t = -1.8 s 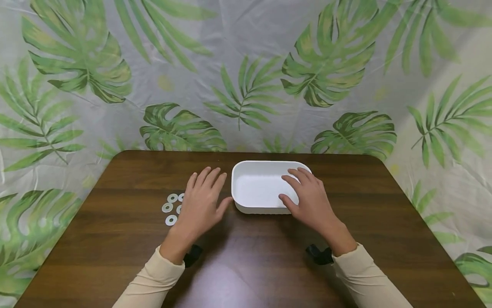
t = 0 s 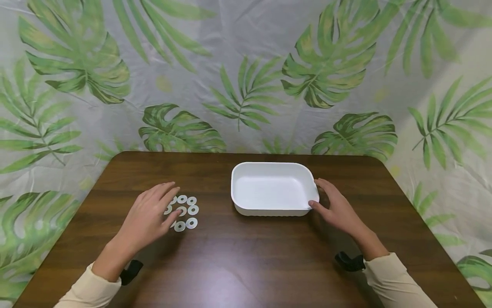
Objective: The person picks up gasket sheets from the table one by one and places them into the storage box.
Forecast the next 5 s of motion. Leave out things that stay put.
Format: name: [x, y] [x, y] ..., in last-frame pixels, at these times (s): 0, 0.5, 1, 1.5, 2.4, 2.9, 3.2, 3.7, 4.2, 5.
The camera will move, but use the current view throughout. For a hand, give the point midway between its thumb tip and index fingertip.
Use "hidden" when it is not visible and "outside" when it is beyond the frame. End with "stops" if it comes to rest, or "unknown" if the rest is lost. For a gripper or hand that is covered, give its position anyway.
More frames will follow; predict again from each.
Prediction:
silver metal washer: [168, 210] [168, 210] [168, 210] [168, 210] [168, 210] [167, 208] [166, 209] [163, 210] [163, 205] [201, 170]
left hand: [184, 199] [179, 203] [175, 204] [169, 203] [171, 208] [172, 210] [172, 210] [169, 211] [169, 207] [207, 172]

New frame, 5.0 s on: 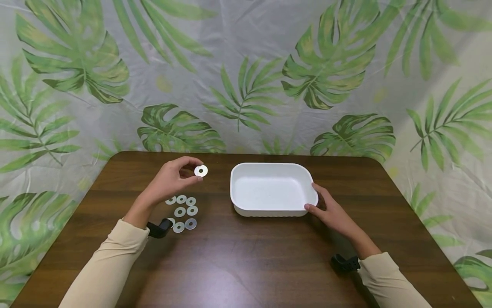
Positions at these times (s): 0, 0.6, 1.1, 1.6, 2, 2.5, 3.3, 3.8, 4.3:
silver metal washer: [201, 171] [219, 164] [234, 158] [251, 161] [261, 167] [270, 175] [241, 202] stops
left hand: [207, 173] [224, 166] [239, 159] [255, 162] [265, 167] [274, 176] [279, 172] [245, 171] [206, 180]

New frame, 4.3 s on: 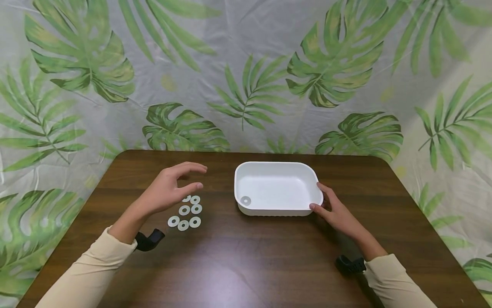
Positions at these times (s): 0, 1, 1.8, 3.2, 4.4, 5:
silver metal washer: [175, 198] [175, 198] [175, 198] [175, 196] [172, 197] [183, 182]
left hand: [210, 179] [184, 183] [175, 191] [179, 196] [178, 198] [189, 184]

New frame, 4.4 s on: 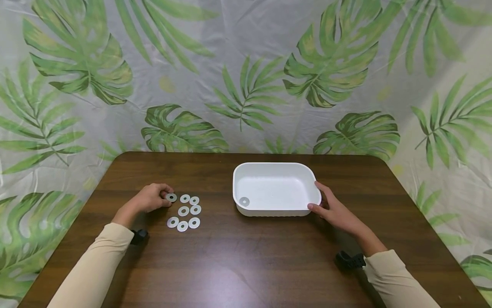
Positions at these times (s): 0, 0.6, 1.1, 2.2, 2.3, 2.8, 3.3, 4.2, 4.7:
silver metal washer: [171, 198] [182, 183] [213, 175] [252, 171] [253, 171] [256, 172] [265, 173] [260, 197] [260, 197]
left hand: [177, 199] [188, 185] [219, 177] [257, 173] [259, 173] [260, 173] [268, 174] [274, 174] [268, 173]

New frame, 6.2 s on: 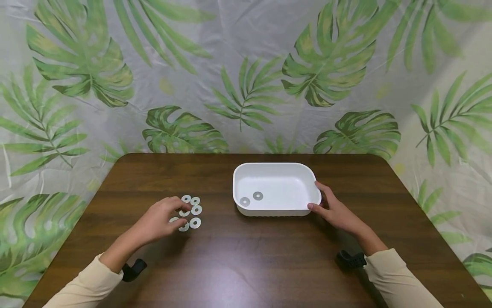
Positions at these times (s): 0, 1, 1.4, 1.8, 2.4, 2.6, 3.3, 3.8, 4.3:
silver metal washer: [174, 221] [174, 221] [173, 222] [173, 221] [172, 223] [172, 223] [171, 212] [178, 192] [202, 178]
left hand: [193, 214] [181, 222] [179, 223] [180, 222] [178, 225] [179, 225] [178, 214] [185, 194] [209, 179]

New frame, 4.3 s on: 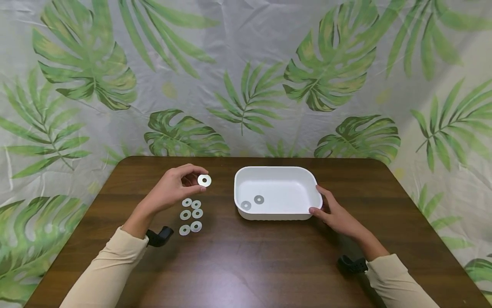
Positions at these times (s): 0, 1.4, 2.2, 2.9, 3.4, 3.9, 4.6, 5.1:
silver metal washer: [204, 181] [246, 156] [273, 166] [282, 179] [282, 181] [284, 181] [284, 184] [277, 206]
left hand: [211, 182] [250, 157] [277, 167] [287, 180] [287, 182] [289, 182] [290, 179] [263, 177]

